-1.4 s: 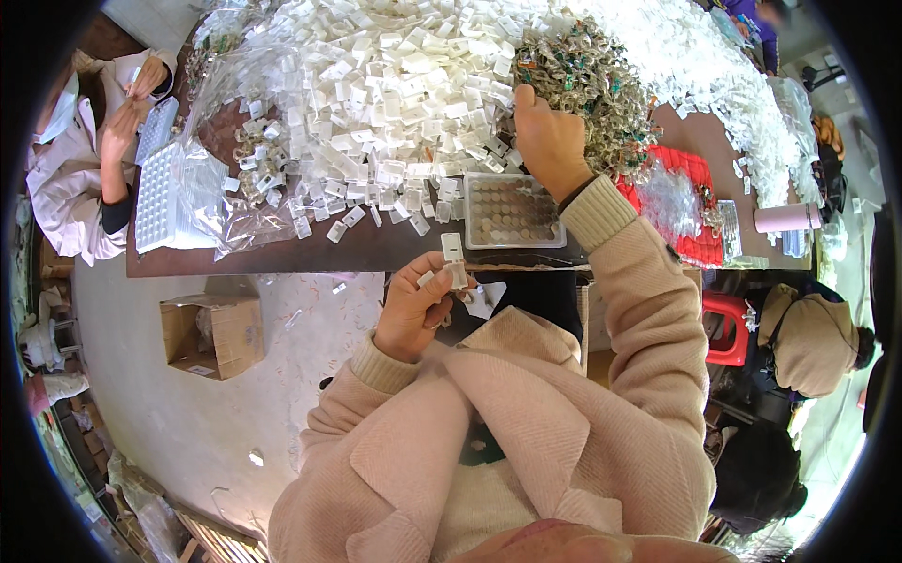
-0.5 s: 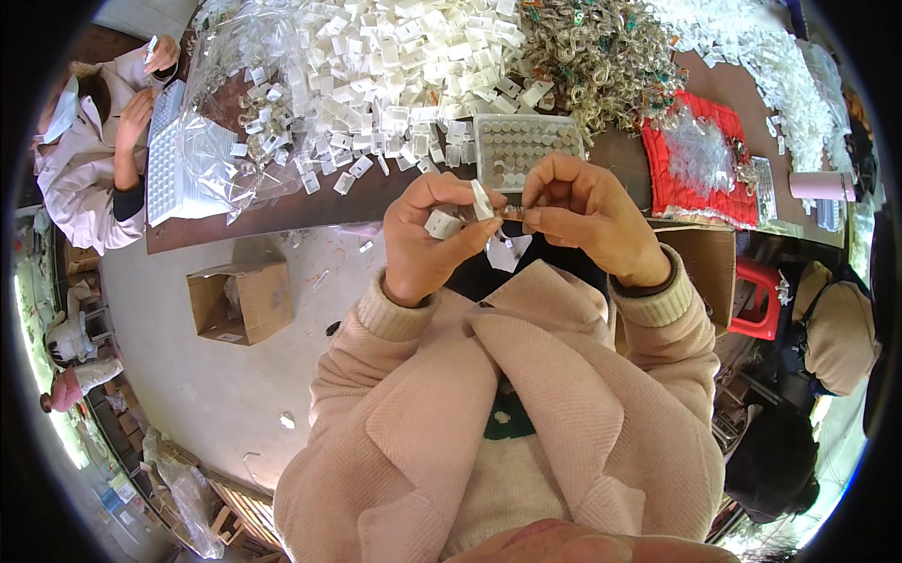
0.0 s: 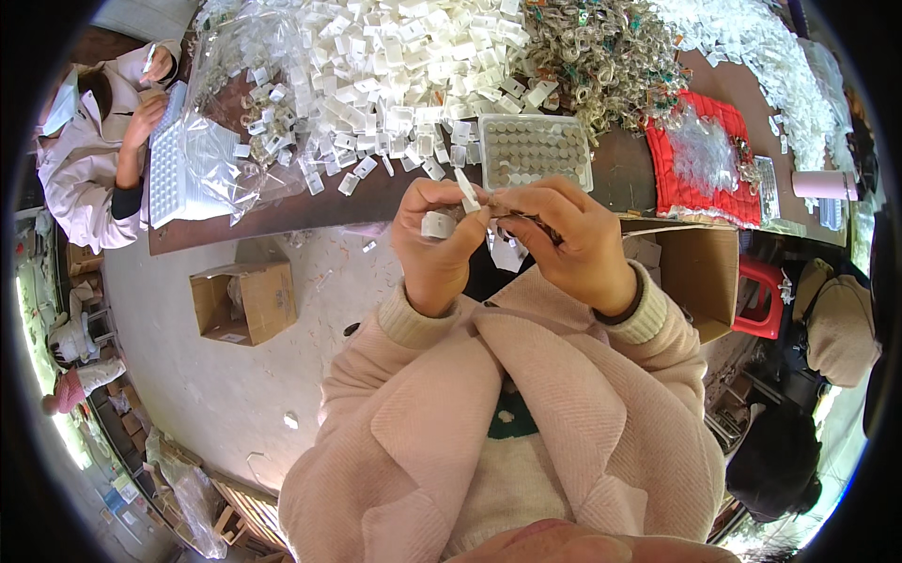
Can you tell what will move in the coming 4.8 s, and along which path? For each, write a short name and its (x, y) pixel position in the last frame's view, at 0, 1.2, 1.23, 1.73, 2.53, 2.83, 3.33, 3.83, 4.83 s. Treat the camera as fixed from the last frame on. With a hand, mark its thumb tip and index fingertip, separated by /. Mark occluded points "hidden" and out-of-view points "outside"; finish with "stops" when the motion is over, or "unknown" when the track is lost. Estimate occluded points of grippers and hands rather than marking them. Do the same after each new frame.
white hinged plastic case: (469, 197) (521, 209) (522, 212) (505, 193) (503, 198) (487, 201) (513, 200) (527, 192) (483, 197)
white keychain light with metal clasp: (437, 225) (477, 237) (476, 241) (468, 237) (461, 230) (449, 231) (468, 223) (479, 227) (441, 227)
metal key clasp with LED insert: (524, 221) (598, 254) (596, 254) (568, 240) (542, 244) (525, 243) (535, 254) (538, 252) (506, 250)
left hand: (481, 214)/(459, 197) (522, 231)/(511, 212) (528, 238)/(516, 215) (513, 226)/(494, 201) (490, 217)/(486, 200) (475, 216)/(477, 206) (498, 209)/(503, 195) (514, 216)/(513, 199) (469, 210)/(471, 198)
right hand: (512, 222)/(501, 192) (567, 237)/(573, 224) (565, 239)/(570, 227) (532, 235)/(533, 210) (510, 242)/(524, 236) (586, 191)/(586, 178) (576, 184)/(573, 171) (545, 216)/(540, 203) (525, 190)/(511, 170)

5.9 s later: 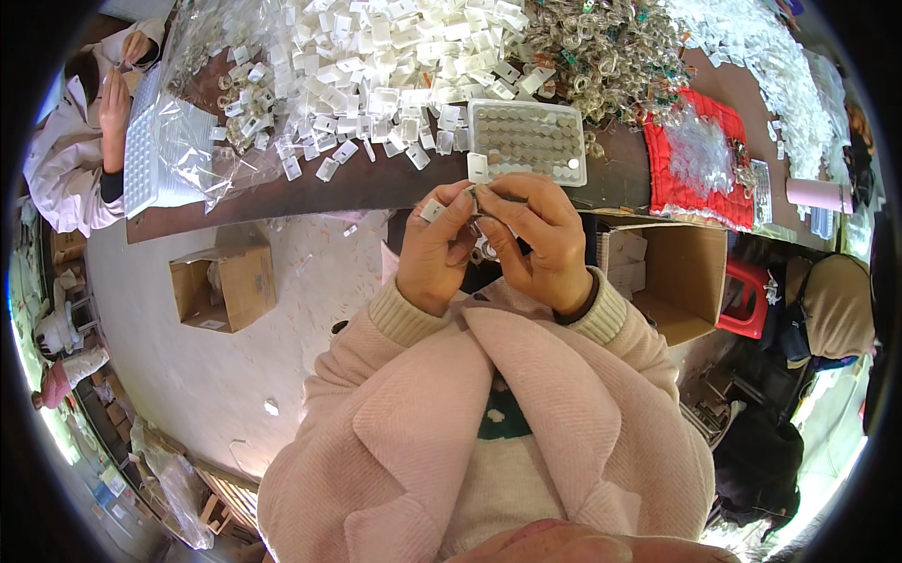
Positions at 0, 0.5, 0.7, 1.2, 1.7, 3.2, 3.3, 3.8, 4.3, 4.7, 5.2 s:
white hinged plastic case: (478, 180) (487, 200) (487, 200) (480, 198) (499, 210) (518, 218) (529, 219) (529, 231) (524, 229) hidden hidden
white keychain light with metal clasp: (433, 211) (439, 211) (439, 207) (442, 210) (460, 213) (475, 212) (481, 214) (478, 220) (470, 222) (308, 138) hidden
metal key clasp with LED insert: (488, 248) (504, 255) (504, 257) (495, 263) (511, 262) (520, 263) (524, 264) (516, 268) (503, 266) (360, 167) hidden
left hand: (453, 191)/(464, 190) (461, 201)/(474, 195) (458, 193)/(475, 187) (454, 192)/(478, 188) (483, 204)/(492, 197) (503, 210)/(509, 202) (513, 214)/(518, 204) (517, 223)/(520, 212) (513, 227)/(514, 212) (359, 134)/(344, 110) (338, 165)/(329, 153)
right hand: (490, 219)/(486, 193) (497, 197)/(499, 176) (500, 217)/(495, 200) (492, 215)/(489, 203) (642, 197)/(647, 182) (676, 183)/(676, 174) (630, 199)/(628, 183) (556, 248)/(542, 211) (550, 228)/(547, 218) (528, 221)/(530, 207) (513, 229)/(514, 217)

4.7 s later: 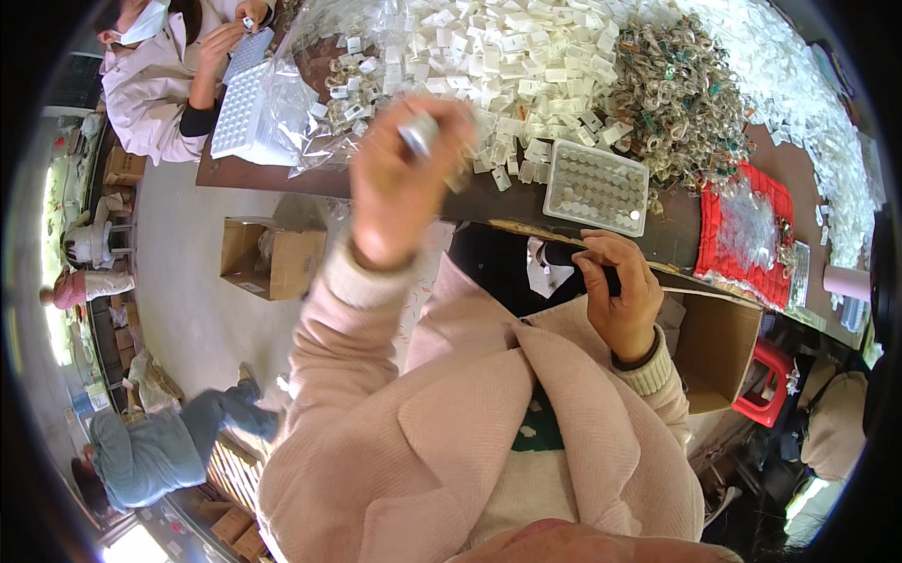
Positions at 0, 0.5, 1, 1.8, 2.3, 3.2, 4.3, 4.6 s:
white hinged plastic case: hidden hidden (492, 197) (528, 200) (540, 197) (545, 182) (529, 212) (529, 219)
metal key clasp with LED insert: hidden hidden hidden hidden (698, 76) (565, 209) (601, 255) (593, 257)
left hand: (464, 144)/(455, 120) (427, 169)/(421, 155) (488, 205)/(481, 186) (529, 215)/(523, 207) (539, 213)/(534, 203) (547, 201)/(538, 181) (529, 240)/(520, 214) (532, 250)/(518, 223)
right hand: (586, 256)/(591, 244) (572, 262)/(575, 250) (650, 179)/(652, 166) (626, 103)/(629, 93) (706, 75)/(698, 70) (582, 212)/(585, 203) (567, 241)/(573, 233) (553, 248)/(559, 235)

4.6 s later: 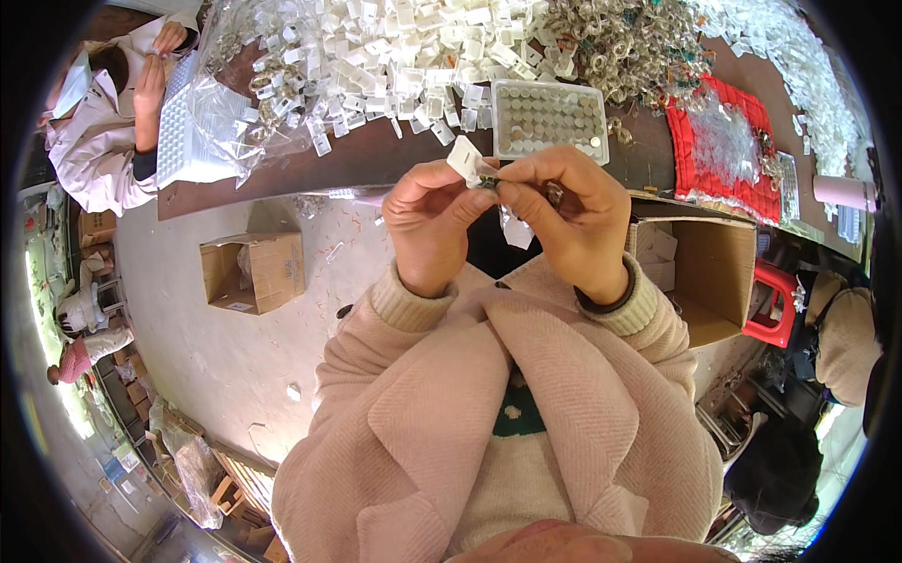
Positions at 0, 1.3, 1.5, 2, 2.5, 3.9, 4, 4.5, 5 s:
white hinged plastic case: (472, 165) (424, 156) (318, 175) (312, 202) (378, 193) (307, 219) (307, 222) (329, 245) (380, 235)
metal key clasp with LED insert: (551, 191) (484, 226) (390, 210) (366, 246) (420, 247) (355, 255) (356, 260) (379, 287) (419, 280)
left hand: (483, 199)/(459, 172) (415, 183)/(408, 164) (313, 206)/(310, 187) (305, 227)/(306, 213) (368, 223)/(371, 207) (301, 243)/(307, 222) (303, 250)/(305, 222) (316, 270)/(324, 249) (366, 255)/(372, 243)
right hand: (505, 190)/(507, 175) (452, 205)/(466, 179) (451, 231)/(448, 204) (459, 231)/(457, 231) (519, 229)/(522, 227) (486, 203)/(485, 202) (489, 202)/(486, 205) (517, 208)/(509, 207) (575, 189)/(567, 190)

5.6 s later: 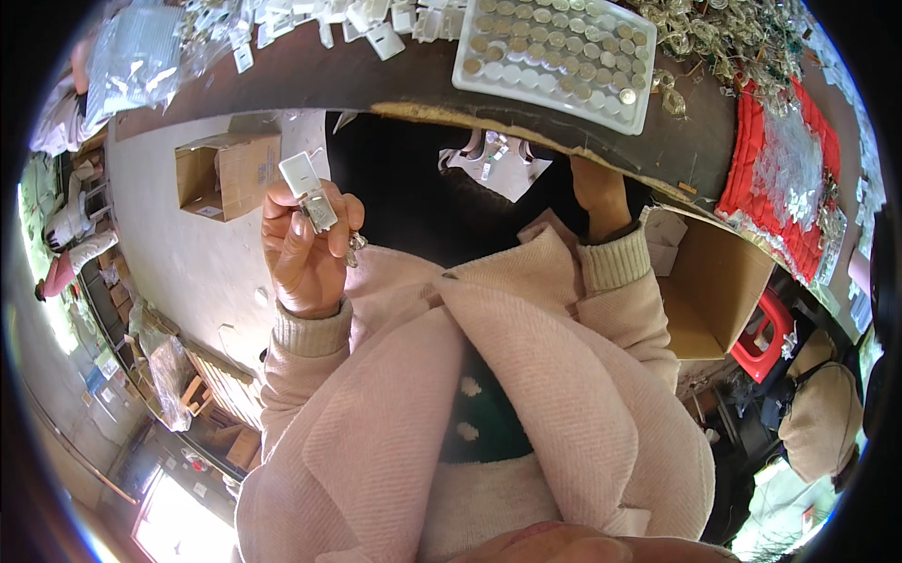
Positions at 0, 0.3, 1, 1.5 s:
white hinged plastic case: (310, 194) (295, 232) (237, 387) (186, 238)
metal key clasp with LED insert: (355, 248) (342, 287) (302, 415) (235, 276)
left hand: (300, 223)/(297, 194) (283, 261)/(282, 235) (238, 411)/(219, 373) (184, 256)/(183, 247)
right hand: (555, 135)/(558, 115) (549, 133)/(543, 124) (526, 151)/(525, 144) (525, 156)/(530, 152)

